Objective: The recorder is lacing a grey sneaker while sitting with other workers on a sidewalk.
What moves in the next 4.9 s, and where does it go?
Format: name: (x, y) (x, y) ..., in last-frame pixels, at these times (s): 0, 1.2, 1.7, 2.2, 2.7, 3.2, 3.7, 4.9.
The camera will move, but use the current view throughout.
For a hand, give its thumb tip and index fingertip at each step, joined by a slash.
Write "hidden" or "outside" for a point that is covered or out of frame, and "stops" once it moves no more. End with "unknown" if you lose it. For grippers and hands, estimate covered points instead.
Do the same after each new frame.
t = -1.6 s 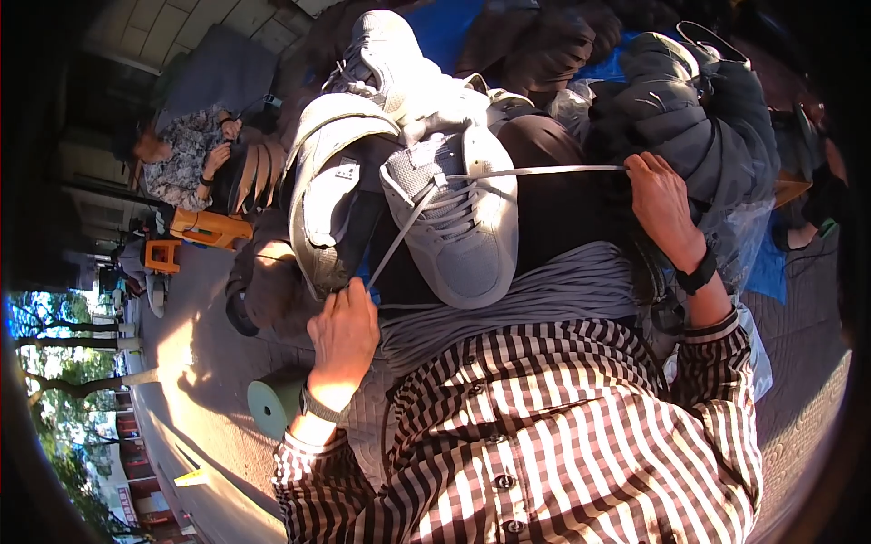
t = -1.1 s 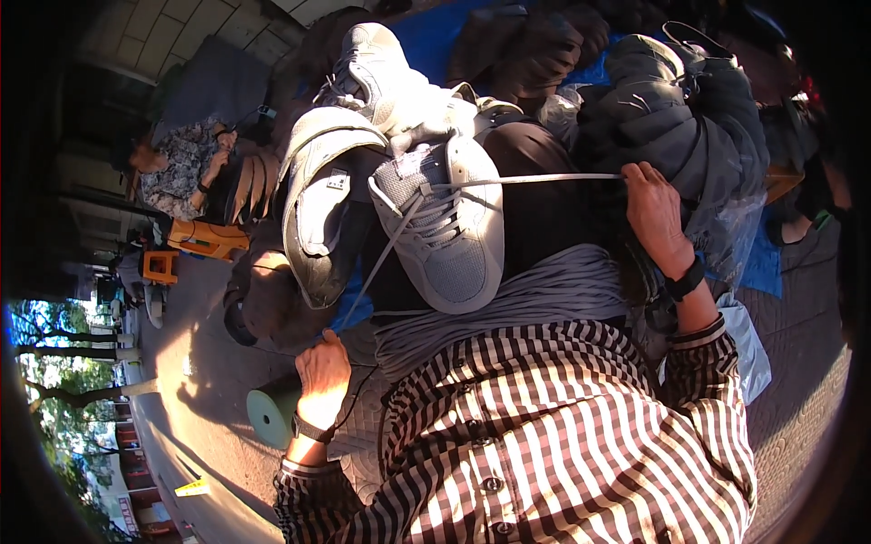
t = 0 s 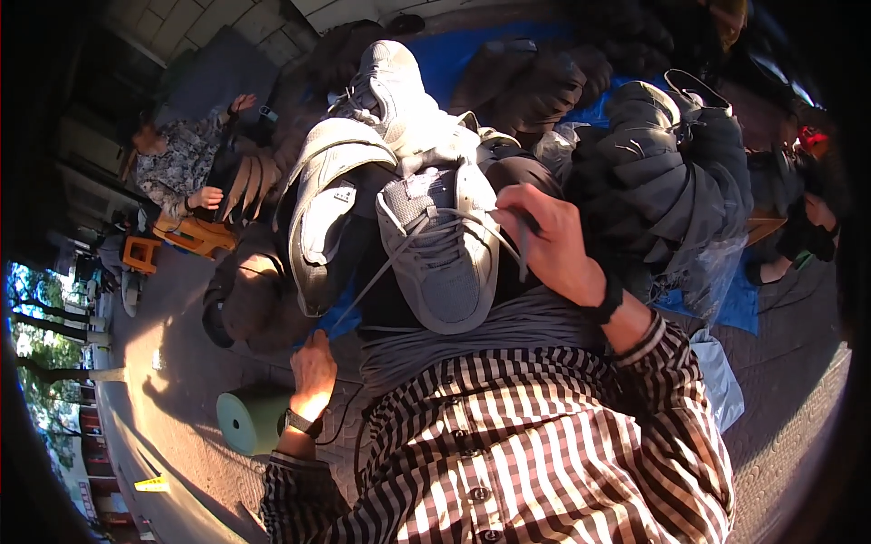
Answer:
grey sneaker upper: (441, 245) (441, 244) (446, 249) (439, 242) (454, 241) (469, 233) (466, 229) (461, 245)
grey shoelace: (435, 223) (434, 235) (440, 234) (433, 228) (444, 225) (466, 219) (458, 213) (453, 230)
left hand: (323, 345)/(323, 343) (372, 291)/(370, 282) (384, 231)/(383, 226) (385, 230)/(385, 216) (402, 219)/(398, 210) (430, 210)/(411, 184) (413, 210)/(408, 211) (416, 214)/(412, 214)
right hand: (502, 216)/(505, 205) (482, 199)/(480, 193) (484, 199)/(494, 198) (481, 198)/(488, 193) (490, 191)/(482, 185) (496, 186)/(488, 179) (508, 182)/(518, 182) (442, 198)/(441, 192)

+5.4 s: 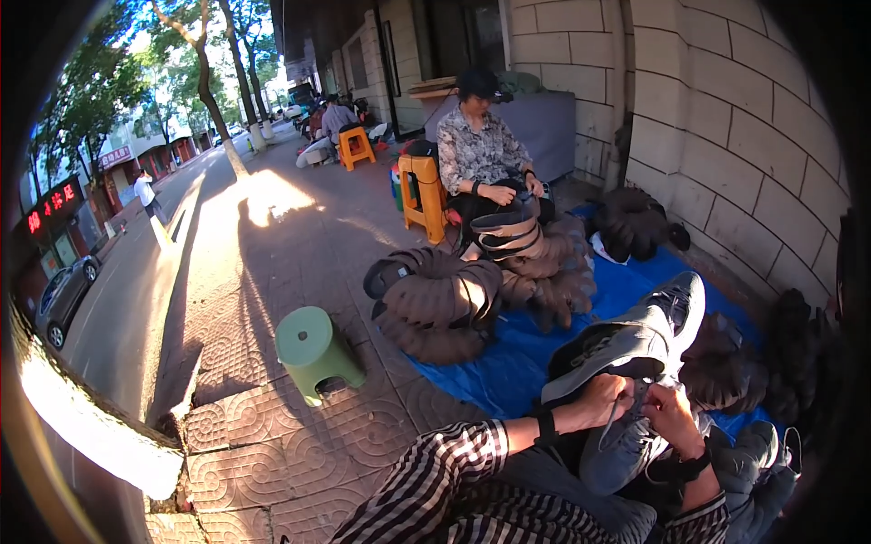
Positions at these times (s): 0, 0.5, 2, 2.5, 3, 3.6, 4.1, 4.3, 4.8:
grey shoelace: (631, 430) (630, 433) (641, 416) (654, 418) (653, 417) (633, 414) (645, 417) (638, 426) (631, 424)
left hand: (627, 399)/(623, 397) (632, 397)/(627, 399) (619, 368)/(631, 366) (615, 396)/(626, 393) (610, 401)/(617, 395) (601, 389)/(610, 381) (655, 382)/(662, 383) (654, 404)/(654, 405) (646, 406)/(642, 410)
right hand: (643, 410)/(649, 407) (645, 408)/(646, 404) (699, 434)/(697, 434) (716, 439)/(710, 444) (746, 454)/(738, 453) (711, 436)/(703, 441) (665, 446)/(675, 434) (656, 434)/(663, 424) (660, 423)/(661, 423)

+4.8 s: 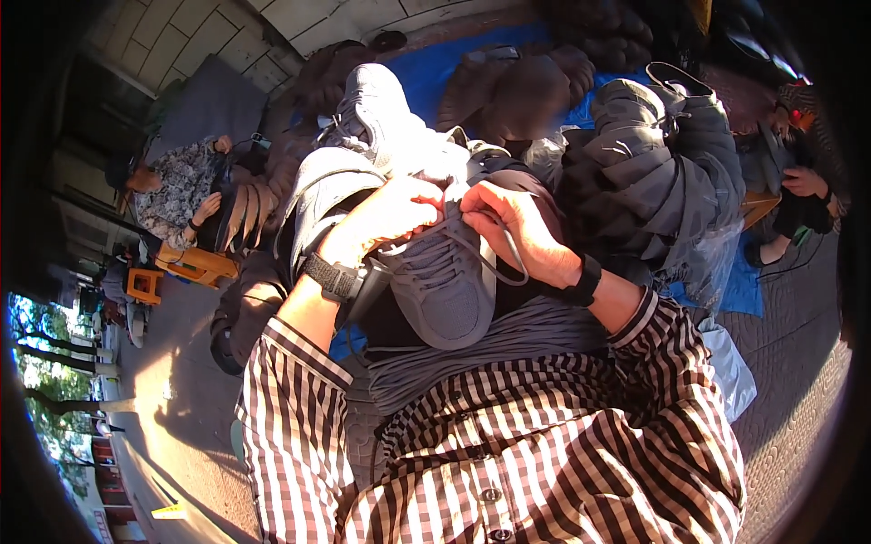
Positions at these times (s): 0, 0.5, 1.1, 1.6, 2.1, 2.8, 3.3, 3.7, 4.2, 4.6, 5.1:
grey sneaker upper: (442, 268) (426, 280) (442, 272) (437, 271) (435, 277) (439, 270) (444, 271) (454, 264) (429, 270) (439, 257) (440, 265)
grey shoelace: (438, 250) (426, 240) (439, 230) (438, 228) (429, 229) (435, 238) (436, 238) (428, 232) (395, 254) (432, 240) (427, 248)
left hand: (434, 218)/(436, 225) (423, 219)/(427, 222) (420, 217)/(425, 219) (422, 216)/(424, 218) (417, 219)/(424, 224) (420, 221)/(424, 225) (388, 243)/(396, 243) (349, 286)/(357, 275) (320, 340)/(325, 319) (359, 336)/(355, 306) (402, 276)/(400, 270)
right hand: (465, 216)/(467, 215) (430, 233)/(427, 232) (444, 220)/(450, 226) (443, 222)/(435, 216) (443, 228)/(443, 214) (447, 222)/(451, 219) (449, 213)/(453, 213) (464, 239)/(467, 234) (439, 269)/(440, 254) (477, 253)/(469, 241) (477, 243)/(468, 230)

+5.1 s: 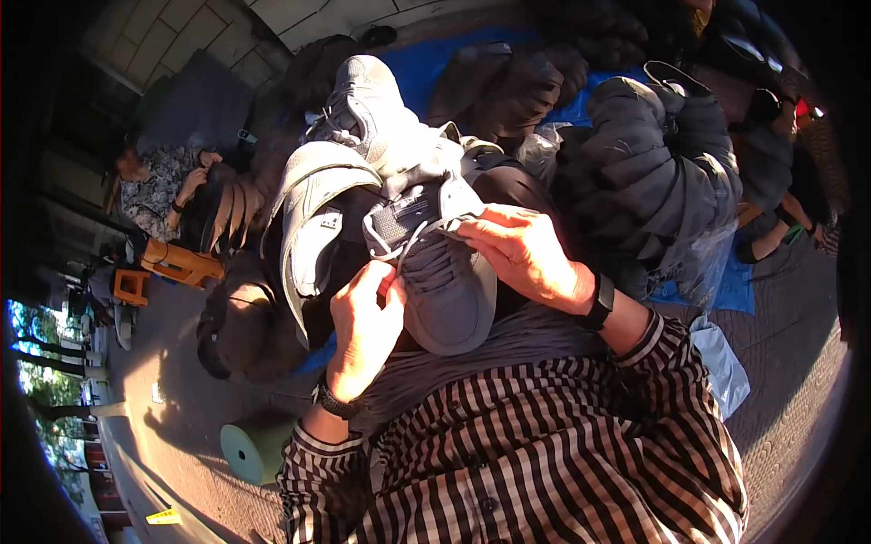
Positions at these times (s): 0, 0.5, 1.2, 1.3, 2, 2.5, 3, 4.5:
grey sneaker upper: (435, 269) (425, 281) (437, 265) (430, 275) (427, 271) (434, 267) (433, 265) (417, 296)
grey shoelace: (422, 252) (400, 251) (415, 224) (408, 233) (419, 251) (421, 245) (418, 236) (403, 258)
left hand: (395, 280)/(392, 275) (368, 295)/(367, 294) (380, 296)/(376, 301) (373, 303)/(373, 308) (347, 296)/(358, 306) (283, 252)/(301, 268) (313, 266)/(326, 263) (299, 242)/(316, 201)
right hand: (475, 246)/(466, 232) (426, 265)/(433, 255) (431, 216)/(428, 188) (423, 225)/(423, 201) (460, 246)/(472, 244) (488, 213)/(488, 199) (477, 197)/(483, 197) (406, 198)/(380, 176)

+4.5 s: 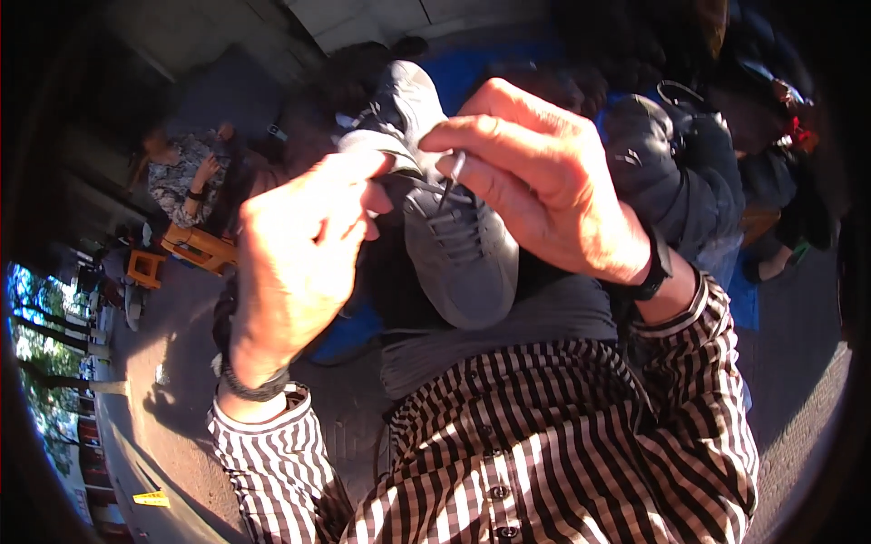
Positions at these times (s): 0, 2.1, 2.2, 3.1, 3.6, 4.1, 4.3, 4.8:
grey sneaker upper: (460, 245) (467, 250) (470, 250) (464, 251) (468, 288) (471, 252) stops
grey shoelace: (450, 211) (465, 226) (475, 225) (465, 235) (279, 237) (441, 267) (444, 235) (458, 238)
left hand: (358, 191)/(378, 159) (408, 193)/(412, 178) (416, 200)/(419, 186) (411, 200)/(419, 198) (441, 146)/(442, 145) (442, 162)/(445, 155) (441, 171)/(444, 161) (428, 202)/(437, 191)
right hand: (458, 159)/(440, 139) (388, 103)/(400, 141) (386, 112)/(396, 148) (404, 92)/(437, 122) (424, 66)/(444, 93) (369, 64)/(391, 94) (399, 6)/(421, 42) outside/(476, 5)

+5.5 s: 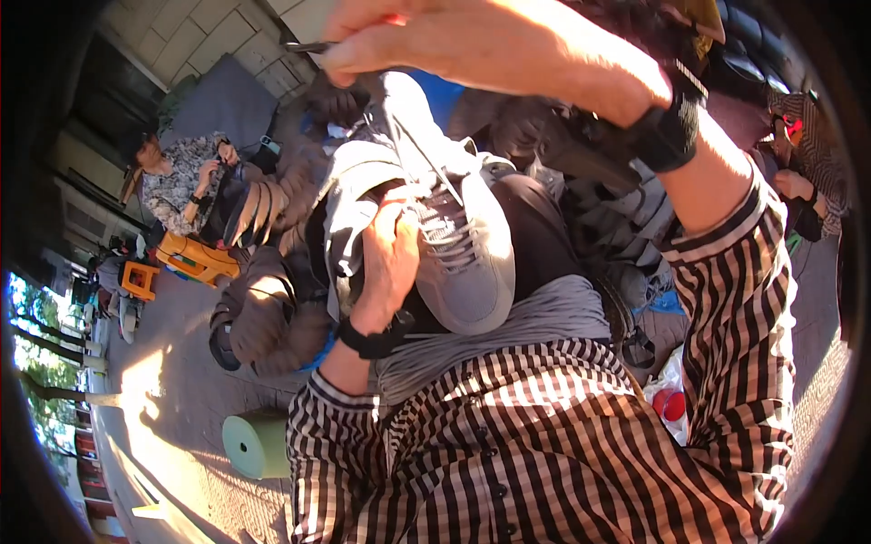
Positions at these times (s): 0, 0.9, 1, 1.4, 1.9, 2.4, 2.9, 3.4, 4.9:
grey shoelace: (444, 220) (437, 194) (437, 198) (442, 227) (450, 240) (451, 246) (448, 222) (454, 233) (453, 230)
left hand: (408, 219)/(413, 208) (438, 102)/(458, 116) (436, 106)/(446, 101) (423, 209)/(450, 177) (444, 184)/(441, 178) (445, 206)/(444, 195) (429, 184)/(425, 189) (447, 200)/(452, 209) (445, 197)/(442, 191)
right hand: (353, 59)/(384, 75) (405, 41)/(439, 72) (406, 24)/(445, 59) (403, 3)/(399, 23) outside/(463, 15) (499, 19)/(492, 35) (530, 116)/(520, 126) (467, 310)/(456, 295) (452, 199)/(450, 187)

